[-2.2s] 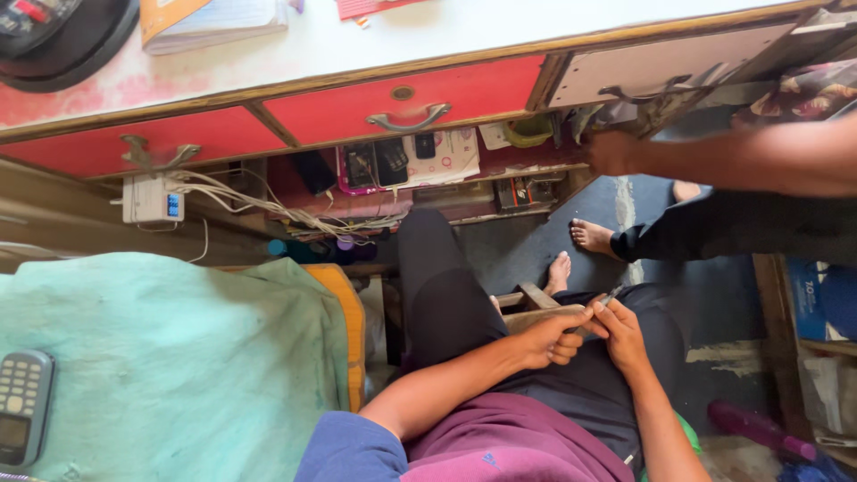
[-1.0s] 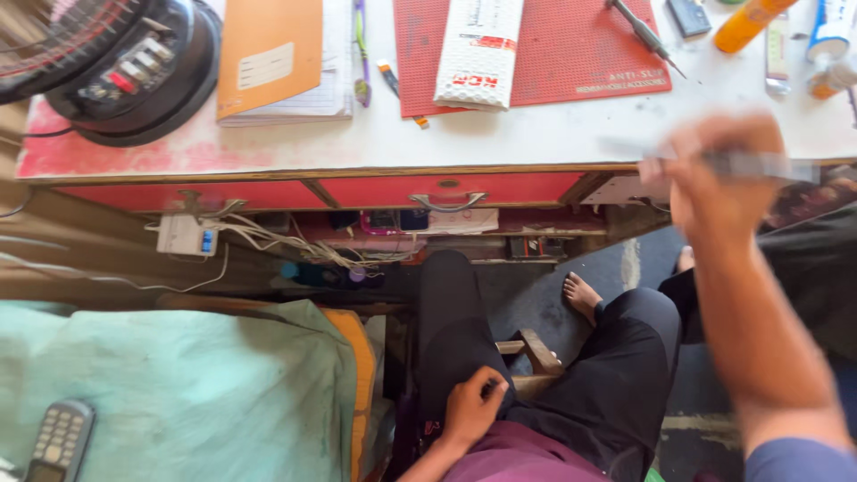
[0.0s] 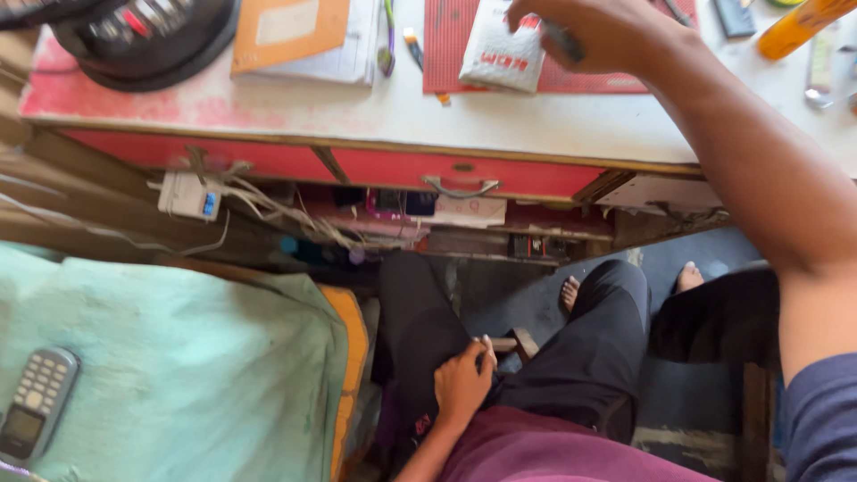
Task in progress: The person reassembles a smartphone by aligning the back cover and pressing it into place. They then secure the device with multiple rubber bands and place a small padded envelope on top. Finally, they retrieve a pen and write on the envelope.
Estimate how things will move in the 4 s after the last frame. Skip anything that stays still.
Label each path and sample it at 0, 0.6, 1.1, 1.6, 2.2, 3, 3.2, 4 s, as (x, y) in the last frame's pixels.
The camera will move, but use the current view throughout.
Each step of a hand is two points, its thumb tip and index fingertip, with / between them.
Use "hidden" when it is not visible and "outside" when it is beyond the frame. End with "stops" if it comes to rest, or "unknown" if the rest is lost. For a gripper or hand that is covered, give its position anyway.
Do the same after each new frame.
black and clear pen: (562, 40) (554, 1) (557, 33) (573, 20) (590, 8) (570, 25) (572, 29) (566, 21)
white KDM padded envelope: (503, 44) (544, 40) (509, 36) (509, 54) stops
black pen cap: (479, 360) (471, 364) (470, 366) (539, 329) (527, 287) stops
left hand: (492, 346)/(486, 347) (482, 352)/(477, 356) (482, 354)/(476, 358) (561, 318)/(553, 317) (552, 270)/(548, 280) (546, 272)/(543, 282) stops
right hand: (529, 42)/(501, 26) (513, 42)/(464, 12) (541, 50)/(522, 44) unknown

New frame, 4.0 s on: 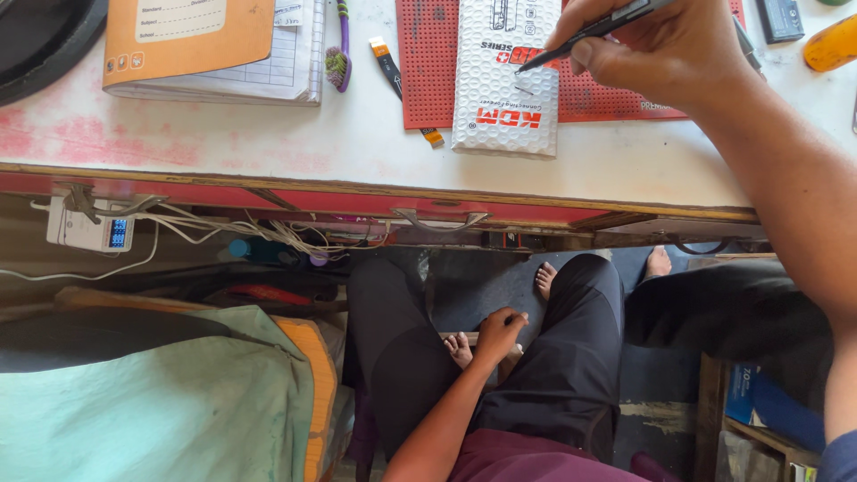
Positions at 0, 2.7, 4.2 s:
black and clear pen: (599, 29) hidden (550, 339)
black pen cap: (510, 320) (515, 345) hidden
left hand: (534, 304)/(531, 314) (548, 334)/(539, 328) (544, 344)/(541, 301)

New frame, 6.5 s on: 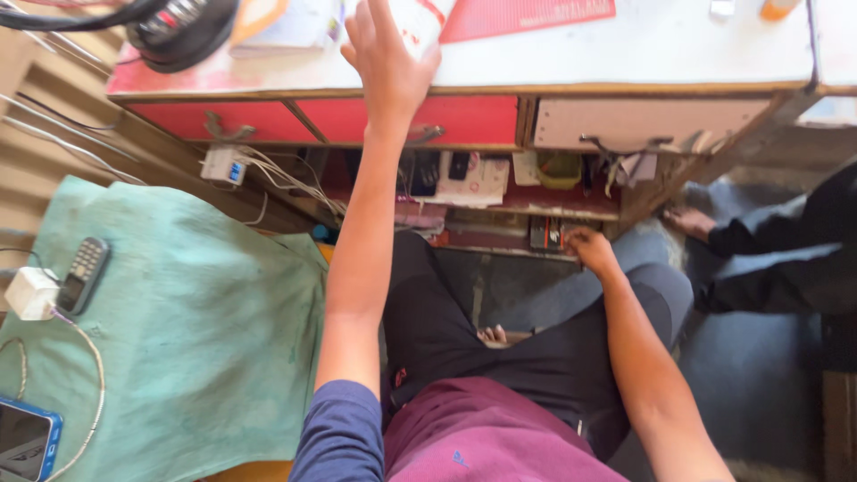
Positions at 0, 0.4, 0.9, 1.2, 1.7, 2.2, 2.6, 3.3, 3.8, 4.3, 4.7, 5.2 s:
black and clear pen: hidden hidden hidden hidden hidden hidden hidden hidden hidden (581, 341) (600, 371) (597, 363)
white KDM padded envelope: (420, 21) (393, 56) (402, 87) (397, 98) (418, 169) (464, 313) (475, 276) (533, 292) (534, 342) (557, 366) (566, 381) (565, 380)
left hand: (440, 31)/outside (356, 116)/(310, 48) (344, 155)/(283, 97) (343, 166)/(286, 113) (383, 230)/(337, 185) (453, 313)/(454, 272) (455, 277)/(440, 250) (469, 286)/(486, 274) (482, 325)/(491, 317) (515, 344)/(519, 335) (526, 351)/(530, 340) (526, 352)/(529, 338)
right hand: (551, 223)/(547, 219) (534, 228)/(528, 228) (530, 237)/(525, 238) (526, 239)/(522, 240) (536, 224)/(537, 225) (554, 143)/(555, 121) (557, 157)/(569, 138) (492, 251)/(481, 254) (543, 242)/(541, 243) (561, 331)/(565, 324) (576, 354)/(580, 352) (571, 348)/(577, 347)

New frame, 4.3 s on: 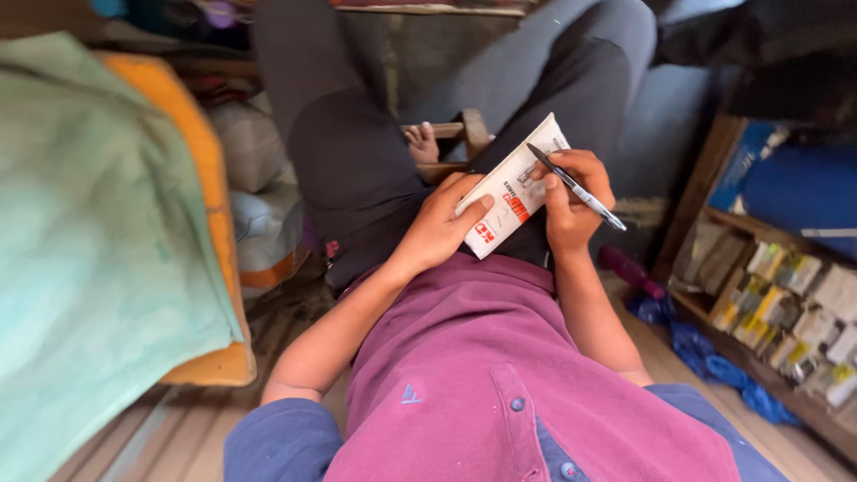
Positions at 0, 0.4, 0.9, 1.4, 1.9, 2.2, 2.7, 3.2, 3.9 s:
black and clear pen: (576, 186) (589, 216) (588, 208) (595, 204) (599, 198) (603, 195) (574, 190) (532, 194) (617, 151)
white KDM padded envelope: (513, 186) (531, 194) (529, 193) (528, 193) (527, 192) (527, 193) (524, 204) (518, 210) (503, 186)
black pen cap: hidden hidden (482, 177) (482, 177) (481, 176) (482, 177) (497, 173) (491, 187) (548, 157)
left hand: (488, 202)/(490, 183) (502, 206)/(503, 186) (502, 208)/(502, 185) (502, 209)/(502, 185) (501, 207)/(501, 184) (501, 208)/(501, 184) (504, 216)/(505, 186) (498, 224)/(502, 199) (480, 196)/(482, 179)
right hand: (549, 174)/(554, 163) (560, 196)/(565, 192) (557, 192)/(562, 187) (563, 186)/(568, 184) (572, 179)/(574, 178) (573, 175)/(575, 177) (531, 182)/(534, 174) (495, 199)/(496, 177) (577, 143)/(566, 148)

